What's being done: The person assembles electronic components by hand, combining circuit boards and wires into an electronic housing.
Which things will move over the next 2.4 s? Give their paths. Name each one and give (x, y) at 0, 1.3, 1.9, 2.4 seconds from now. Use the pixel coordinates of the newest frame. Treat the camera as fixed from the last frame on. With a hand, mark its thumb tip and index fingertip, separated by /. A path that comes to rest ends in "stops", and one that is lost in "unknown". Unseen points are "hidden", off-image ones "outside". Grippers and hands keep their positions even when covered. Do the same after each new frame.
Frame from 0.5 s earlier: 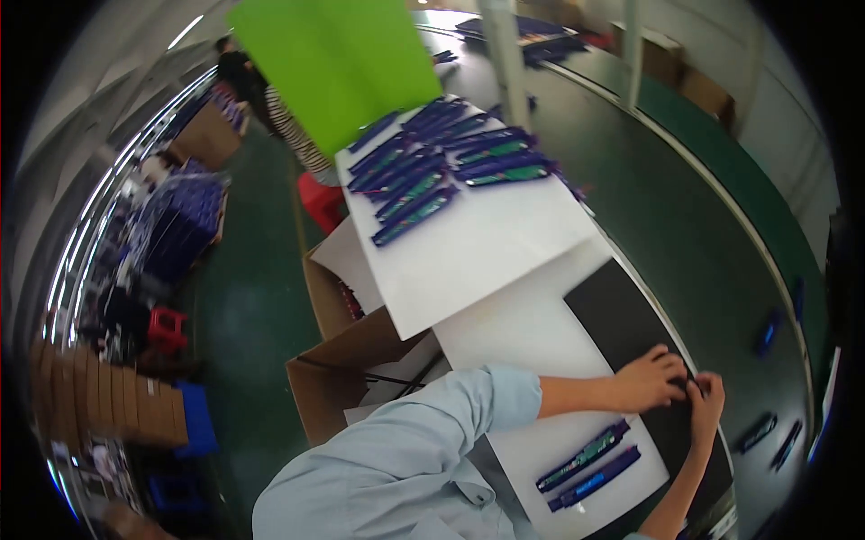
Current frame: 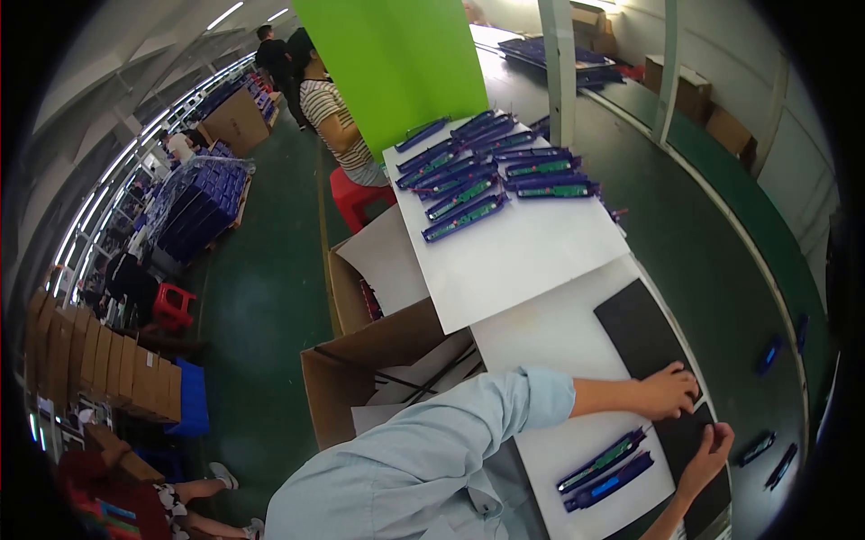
left hand: (674, 421)/(686, 414) (546, 500)/(573, 502) (607, 455)/(622, 450) (614, 454)/(613, 449)
right hand: (710, 428)/(715, 423) (601, 481)/(608, 479) (621, 458)/(630, 459) (612, 464)/(619, 463)

